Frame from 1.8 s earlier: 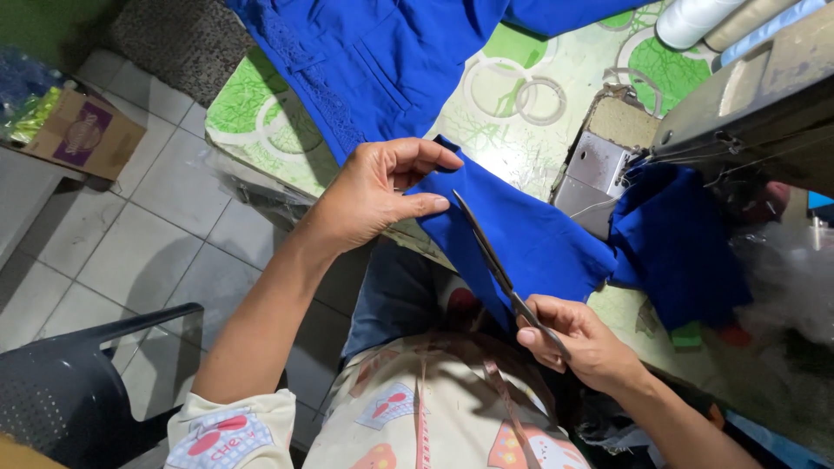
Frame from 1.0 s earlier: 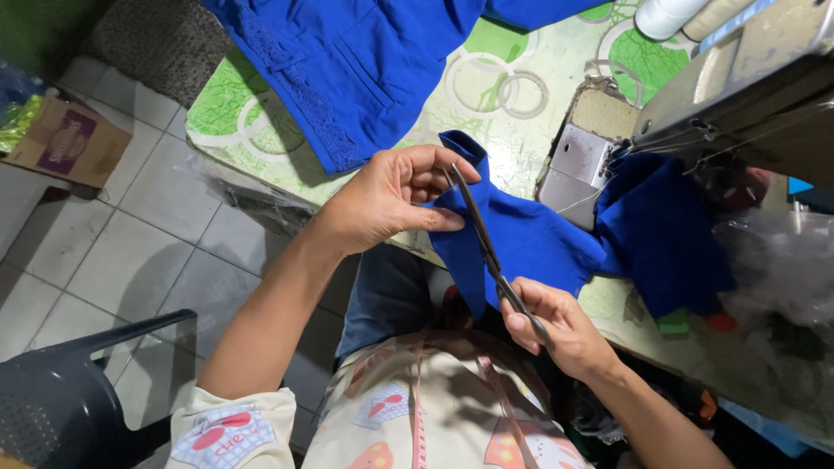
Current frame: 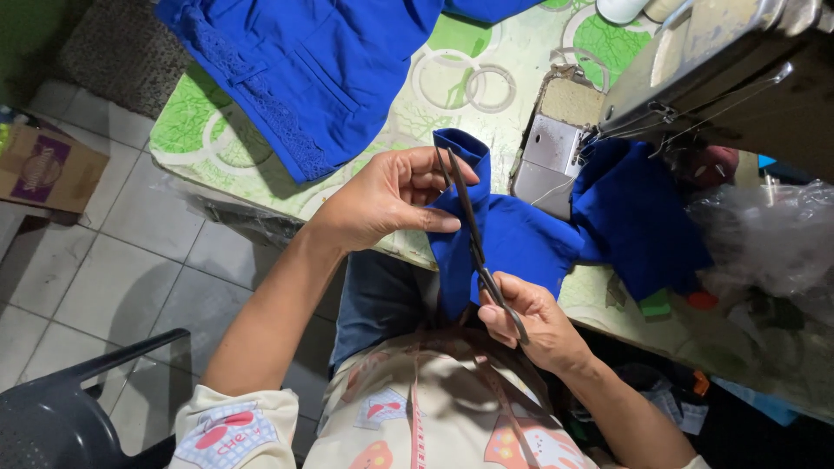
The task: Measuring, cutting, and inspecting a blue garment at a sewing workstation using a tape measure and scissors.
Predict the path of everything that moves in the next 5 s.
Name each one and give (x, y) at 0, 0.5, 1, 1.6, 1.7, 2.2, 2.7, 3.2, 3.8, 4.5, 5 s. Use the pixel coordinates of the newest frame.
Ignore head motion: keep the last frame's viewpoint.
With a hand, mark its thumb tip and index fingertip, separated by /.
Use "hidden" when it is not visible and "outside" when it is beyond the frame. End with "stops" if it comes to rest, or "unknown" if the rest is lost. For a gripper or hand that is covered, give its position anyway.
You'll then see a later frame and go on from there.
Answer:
metal tailor's scissors: (480, 261) (476, 249) (474, 244) (690, 295) (690, 286) hidden hidden hidden hidden (645, 208) (645, 208)
narrow tapered blue fabric strip: (452, 248) (452, 249) (444, 250) (404, 249) (404, 245) (402, 237) (412, 234) (435, 227) (452, 254) (444, 228) (434, 216)
wide blue fabric offcut: (524, 242) (522, 243) (522, 242) (497, 247) (497, 246) (477, 232) (507, 230) (753, 241) (747, 250) stops
left hand: (458, 228)/(471, 173) (459, 231)/(476, 177) (454, 240)/(466, 183) (396, 170)/(405, 173) (403, 169)/(403, 171) (398, 162)/(395, 164) (405, 152)/(396, 155) (453, 142)/(447, 139) (503, 185)/(493, 179) (435, 165)/(439, 158) (393, 155)/(391, 132)
right hand: (479, 312)/(489, 317) (476, 304)/(485, 305) (470, 302)/(481, 307) (673, 310)/(702, 307) (672, 288)/(696, 281) (490, 287)/(511, 243) (586, 234)/(587, 219) (815, 245)/outside (478, 238)/(497, 217) (438, 285)/(446, 244) (497, 281)/(493, 266)

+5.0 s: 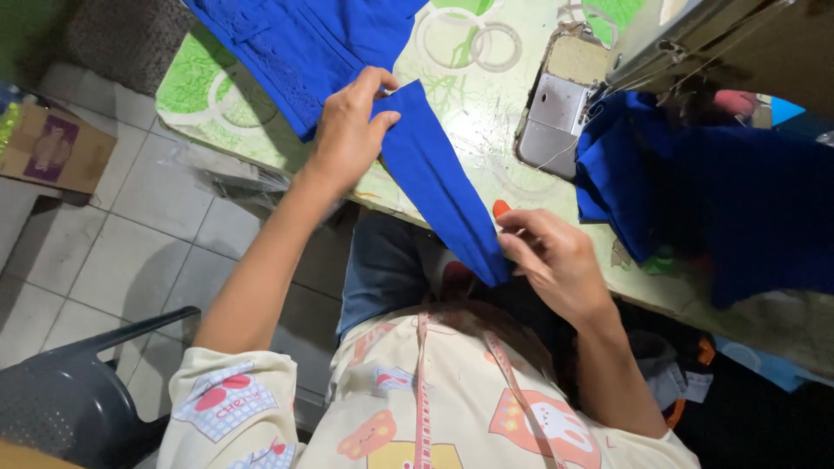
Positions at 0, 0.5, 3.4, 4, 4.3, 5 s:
narrow tapered blue fabric strip: (438, 180) (450, 190) (513, 229) (523, 188) (461, 167) (498, 83)
blue trousers: (313, 46) (313, 46) (289, 71) (299, 74) (302, 73) (344, 47)
orange oval tailor's chalk: (502, 210) (505, 216) hidden hidden hidden (764, 197)
left hand: (396, 116)/(394, 91) (461, 184)/(439, 110) (254, 164)/(248, 158) (234, 150)/(240, 147) (243, 153)/(247, 143) (299, 141)/(305, 131)
right hand: (500, 240)/(497, 226) (501, 222)/(508, 214) (597, 235)/(594, 203) (547, 191)/(554, 177) (440, 188)/(440, 158) (538, 132)/(509, 138)

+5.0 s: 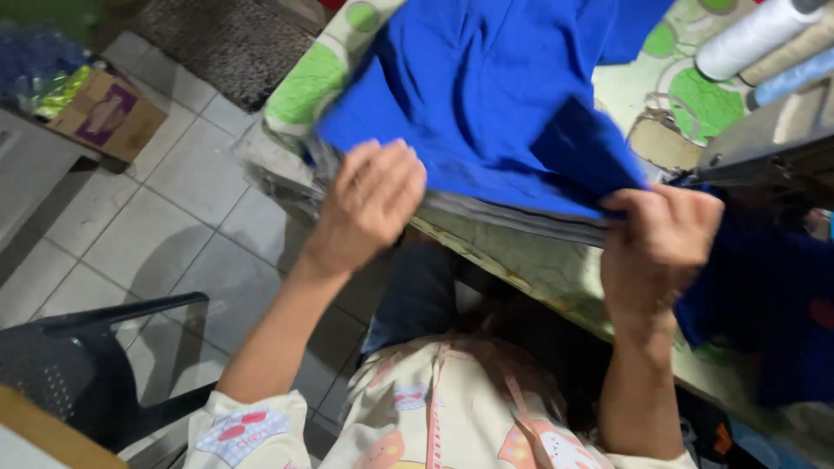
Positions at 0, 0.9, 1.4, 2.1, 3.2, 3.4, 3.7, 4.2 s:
narrow tapered blue fabric strip: (593, 154) (622, 217) (617, 223) (616, 224) (618, 226) (617, 226) (617, 226) (658, 247)
blue trousers: (482, 104) (511, 161) (505, 170) (503, 175) (509, 176) (509, 177) (510, 177) (519, 175)
left hand: (420, 178)/(424, 169) (463, 252)/(462, 244) (517, 267)/(516, 247) (519, 281)/(519, 283) (522, 280)/(522, 278) (522, 280)/(523, 277) (524, 277)/(536, 269) (519, 267)/(529, 254)
right hand: (629, 209)/(603, 209) (639, 290)/(616, 266) (638, 289)/(620, 266) (633, 285)/(622, 267) (630, 287)/(620, 270) (631, 286)/(621, 269) (631, 286)/(620, 270) (674, 297)/(670, 275)

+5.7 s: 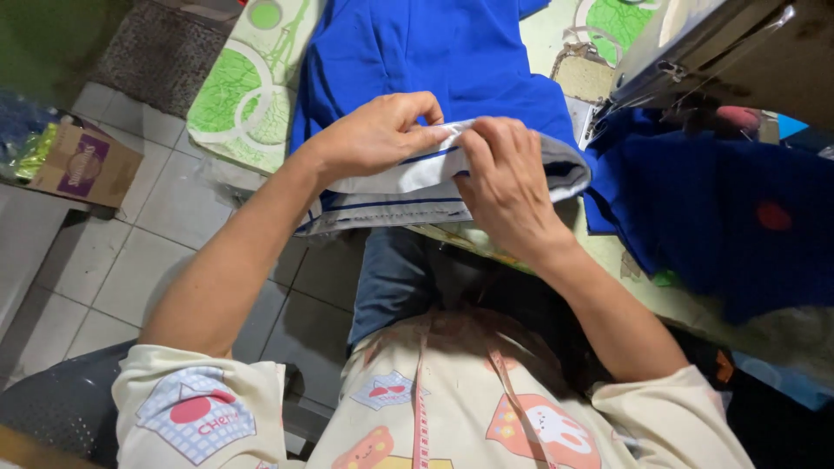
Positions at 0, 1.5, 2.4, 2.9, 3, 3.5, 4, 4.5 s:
blue trousers: (424, 89) (419, 68) (430, 68) (425, 70) (424, 70) (424, 81) (427, 87) (431, 86)
left hand: (449, 140)/(432, 142) (415, 103)/(427, 92) (434, 125)/(431, 127) (426, 114)/(431, 103) (437, 125)/(430, 100) (426, 157)/(422, 134) (411, 166)/(412, 151) (412, 164)/(412, 149)
right hand: (469, 169)/(463, 140) (440, 102)/(446, 97) (468, 106)/(474, 115) (470, 122)/(475, 108) (475, 116)/(471, 107) (468, 155)/(468, 135) (469, 160)/(471, 135) (475, 152)/(477, 128)

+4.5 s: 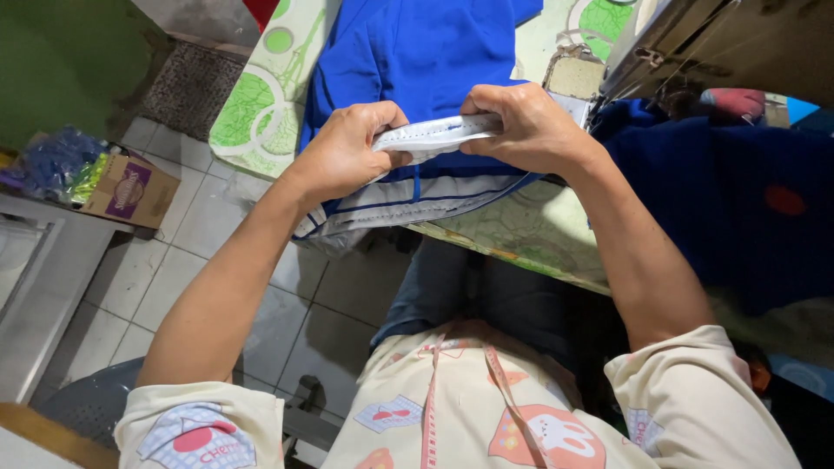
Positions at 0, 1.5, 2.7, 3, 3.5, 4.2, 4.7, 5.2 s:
wide blue fabric offcut: (766, 211) (766, 211) (766, 211) (764, 202) (752, 230) hidden hidden hidden
blue trousers: (420, 86) (460, 82) (481, 99) stops
orange oval tailor's chalk: (784, 199) (784, 199) (776, 194) (782, 212) (792, 244) (806, 290) outside outside
bundle of blue fabric scraps: (635, 150) (635, 150) (635, 150) (635, 150) (635, 150) (689, 161) (640, 188) (636, 176)
left hand: (406, 160)/(406, 146) (418, 166)/(419, 157) (712, 188)/(758, 171) (732, 159)/(737, 161) (809, 176)/outside (761, 168)/(809, 176) (649, 168)/(655, 170) (601, 194)/(646, 192)
right hand: (468, 148)/(469, 125) (662, 233)/(671, 207) (779, 215)/(801, 181) (819, 202)/(818, 183) outside (786, 252)/(832, 230) outside outside

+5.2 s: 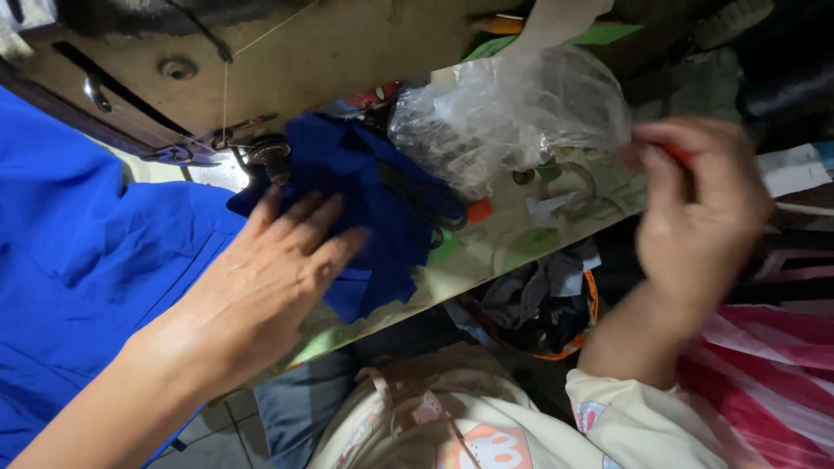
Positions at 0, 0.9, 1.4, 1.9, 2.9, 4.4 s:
metal tailor's scissors: (421, 195) (421, 195) (421, 195) (421, 195) (398, 202) (483, 128)
clear plastic bag: (508, 117) (486, 162) (468, 156) (479, 155) (476, 134) (476, 134)
bundle of blue fabric scraps: (345, 215) (337, 189) (337, 189) (337, 189) (333, 231) (305, 220)
left hand: (319, 274)/(360, 235) (407, 212)/(428, 190) (432, 231)/(432, 222) (381, 274)/(411, 164) (359, 246)/(355, 236) (292, 265)/(292, 256)
right hand: (660, 147)/(652, 131) (617, 189)/(588, 175) (530, 200)/(487, 171) (584, 175)/(553, 153) (416, 233)/(425, 190) (496, 144)/(509, 130)

